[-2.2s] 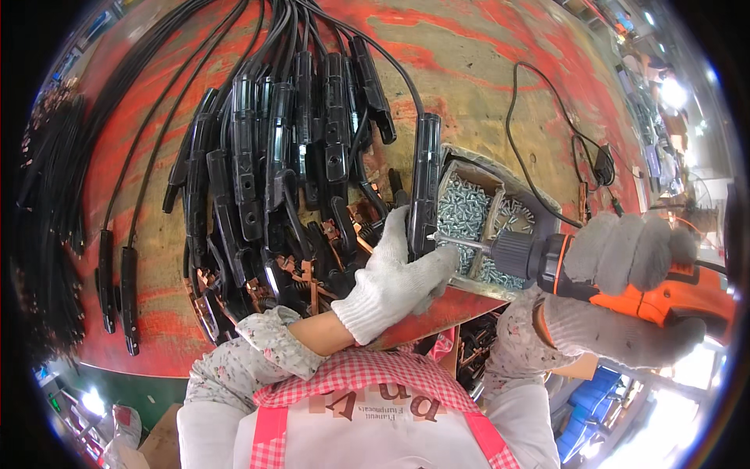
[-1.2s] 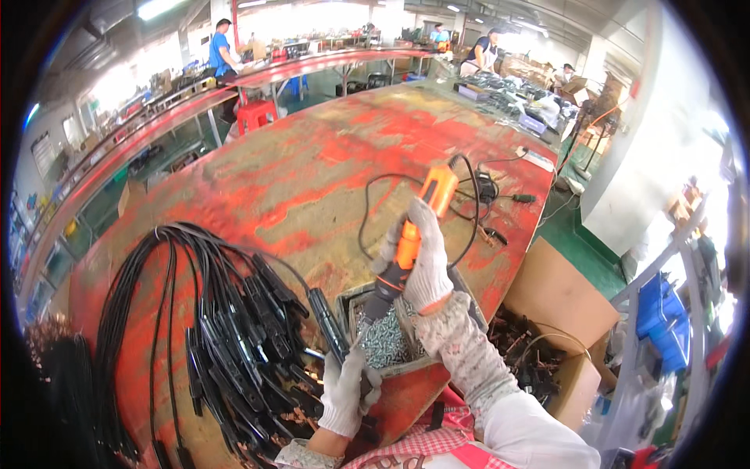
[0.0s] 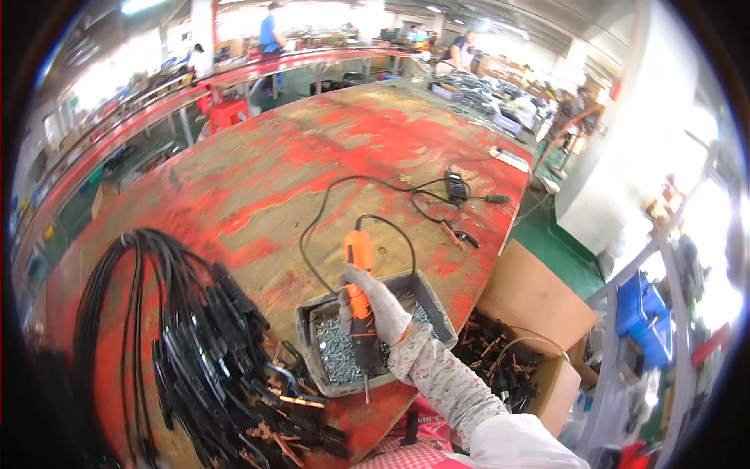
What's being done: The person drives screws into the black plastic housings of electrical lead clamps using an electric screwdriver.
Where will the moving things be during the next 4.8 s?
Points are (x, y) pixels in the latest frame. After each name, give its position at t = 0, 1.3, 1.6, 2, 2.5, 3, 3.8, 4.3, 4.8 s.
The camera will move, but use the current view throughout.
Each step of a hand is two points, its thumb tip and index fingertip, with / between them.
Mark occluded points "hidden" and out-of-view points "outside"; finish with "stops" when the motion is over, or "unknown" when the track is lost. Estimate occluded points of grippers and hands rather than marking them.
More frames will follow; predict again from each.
orange electric screwdriver: (360, 299) (365, 299) (353, 295) (248, 306) (137, 325) (170, 340) (170, 340) (190, 325) (450, 182)
black clamp with cable: hidden hidden (155, 387) (157, 426) (168, 367) (188, 414) (193, 409) (197, 390) (254, 343)
left hand: (157, 454)/(137, 450) (165, 383)/(153, 364) (156, 399)/(157, 399) (175, 441)/(166, 416) (192, 455)/(194, 439) outside (183, 423)/(219, 407) (207, 415)/(249, 417) (288, 402)/(290, 402)
right hand: (352, 269)/(346, 284) (358, 273)/(348, 285) (347, 272)/(340, 279) (246, 337)/(237, 290) (134, 336)/(139, 341) (159, 373)/(154, 350) (171, 398)/(147, 326) (180, 367)/(175, 288) (431, 176)/(480, 129)

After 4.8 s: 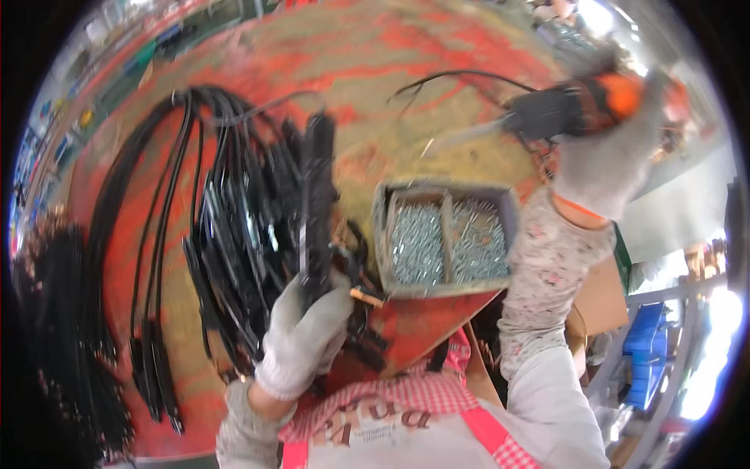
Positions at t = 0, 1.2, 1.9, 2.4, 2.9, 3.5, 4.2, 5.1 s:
orange electric screwdriver: (592, 103) (538, 212) (527, 235) (543, 217) (557, 211) (552, 219) (568, 247) (545, 257)
black clamp with cable: (315, 217) (369, 230) (375, 232) (364, 226) (305, 195) (378, 233) (380, 230) (389, 228)
left hand: (342, 297)/(341, 296) (405, 281)/(394, 281) (404, 287)/(399, 278) (381, 272)/(384, 282) (274, 233)/(309, 236) (412, 277)/(397, 260) (423, 278)/(389, 257) (421, 276)/(383, 252)
right hand: (574, 89)/(632, 71) (624, 206)/(567, 151) (607, 241)/(557, 146) (621, 224)/(563, 160) (555, 205)/(547, 183) (549, 214)/(542, 185) (656, 256)/(615, 198) (602, 278)/(587, 241)

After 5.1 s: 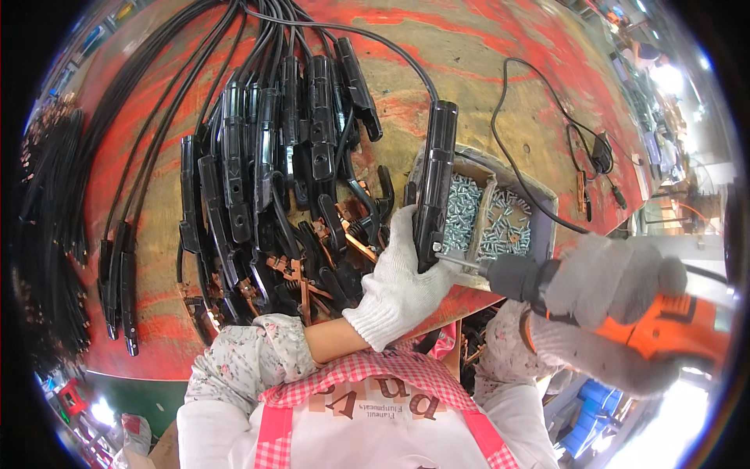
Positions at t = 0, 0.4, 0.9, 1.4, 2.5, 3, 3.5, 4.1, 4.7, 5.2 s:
orange electric screwdriver: (609, 307) (604, 314) (619, 340) (638, 320) (655, 301) (646, 308) (618, 302) (592, 205) (583, 209) (234, 143)
black clamp with cable: (434, 190) (436, 192) (437, 186) (412, 190) (413, 184) (428, 181) (422, 187) (311, 153) (125, 297) (125, 297)
black clamp with cable: (189, 197) (189, 197) (189, 197) (189, 197) (189, 197) (189, 197) (189, 197) (189, 197) (195, 193) (224, 276)
left hand: (451, 256)/(416, 213) (453, 258)/(417, 217) (454, 252)/(416, 201) (437, 258)/(415, 217) (439, 254)/(417, 217) (444, 244)/(421, 211) (445, 247)/(422, 213) (289, 255)/(265, 209) (219, 225)/(192, 189) (237, 321)/(258, 278)
right hand: (652, 356)/(648, 310) (670, 316)/(645, 276) (668, 286)/(623, 232) (652, 346)/(635, 265) (664, 368)/(666, 231) (673, 399)/(681, 259) (663, 393)/(644, 272) (645, 185)/(629, 180) (638, 168)/(615, 153) (219, 236)/(253, 125)

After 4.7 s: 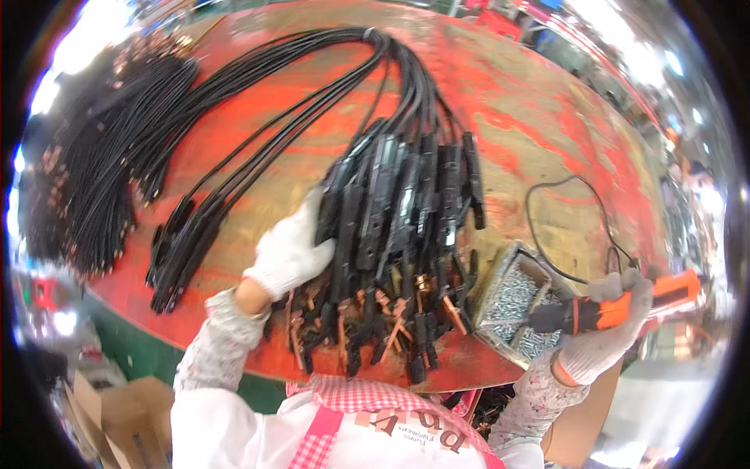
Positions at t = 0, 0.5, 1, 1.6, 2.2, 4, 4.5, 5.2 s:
orange electric screwdriver: (609, 308) (418, 197) (452, 108) (483, 174) (650, 294) (620, 350) (613, 342) (622, 334)
black clamp with cable: (328, 209) (370, 274) (386, 221) (410, 220) (475, 251) (508, 272) (505, 272) (503, 225)
left hand: (329, 244)/(311, 202) (384, 324)/(383, 300) (363, 272)/(376, 282) (381, 237)/(424, 273) (456, 328)/(451, 326) (505, 326)/(494, 318) (501, 326)/(490, 316) (478, 246)/(476, 307)
right hand: (649, 284)/(637, 274) (397, 259)/(421, 187) (424, 167)/(454, 96) (444, 211)/(477, 143) (675, 285)/(665, 264) (664, 386)/(662, 327) (659, 387)/(667, 301) (623, 328)/(627, 312)

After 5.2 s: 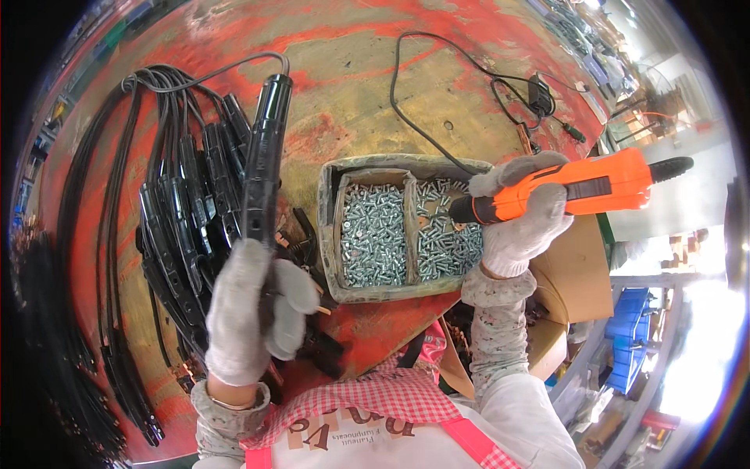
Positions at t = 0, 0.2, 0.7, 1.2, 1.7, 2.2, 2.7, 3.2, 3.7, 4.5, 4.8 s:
orange electric screwdriver: (551, 193) (562, 193) (597, 240) (609, 245) (597, 249) (583, 252) (569, 264) (579, 235) (553, 236) (511, 221) (552, 238)
black clamp with cable: (262, 182) (274, 194) (310, 222) (313, 219) (308, 234) (304, 225) (297, 234) (308, 232) (300, 237) (274, 238) (295, 234)
left hand: (237, 240)/(296, 300) (254, 250)/(279, 224) (351, 284)/(336, 268) (355, 279)/(334, 261) (351, 291)/(334, 278) (365, 278)/(338, 253) (369, 282)/(344, 255) (363, 283)/(339, 259) (369, 286)/(340, 256) (331, 256)/(342, 262) (362, 269)/(345, 250)
right hand: (547, 188)/(542, 155) (574, 194)/(562, 154) (615, 271)/(591, 201) (630, 273)/(612, 206) (623, 278)/(596, 212) (676, 313)/(649, 184) (684, 322)/(637, 254) (642, 240)/(611, 205) (650, 247)/(609, 207) (610, 215)/(556, 176) (655, 256)/(607, 201)

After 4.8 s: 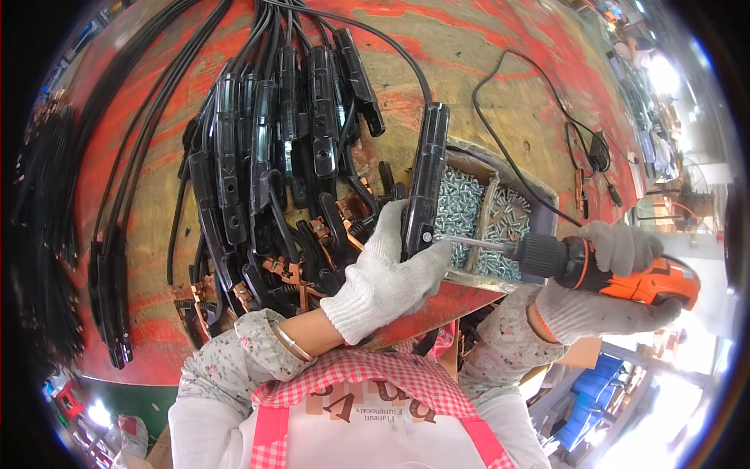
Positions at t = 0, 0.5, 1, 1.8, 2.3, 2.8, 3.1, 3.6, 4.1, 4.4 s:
orange electric screwdriver: (607, 270) (607, 267) (603, 212) (586, 207) (568, 205) (228, 120) (340, 5) (412, 56) (426, 76) (422, 75)
black clamp with cable: (425, 185) (424, 188) (410, 186) (104, 318) stops
black clamp with cable: hidden hidden hidden (208, 114) (144, 262) (243, 246) (289, 152) (350, 178) (353, 173) (357, 167)
left hand: (448, 243)/(425, 220) (443, 245)/(418, 216) (435, 243)/(408, 215) (200, 114)/(190, 106) (147, 271)/(150, 250) (220, 269)/(379, 340) (252, 270)/(367, 289) (326, 289)/(375, 270) (283, 239)/(365, 228) (279, 242)/(360, 229)
right hand: (671, 307)/(653, 256) (697, 326)/(676, 226) (698, 218)/(635, 154) (673, 196)/(620, 176) (627, 170)/(575, 123) (198, 179)/(204, 135) (305, 25)/(287, 25) (338, 89)/(344, 33) (370, 99)/(375, 34) (378, 76)/(371, 42)

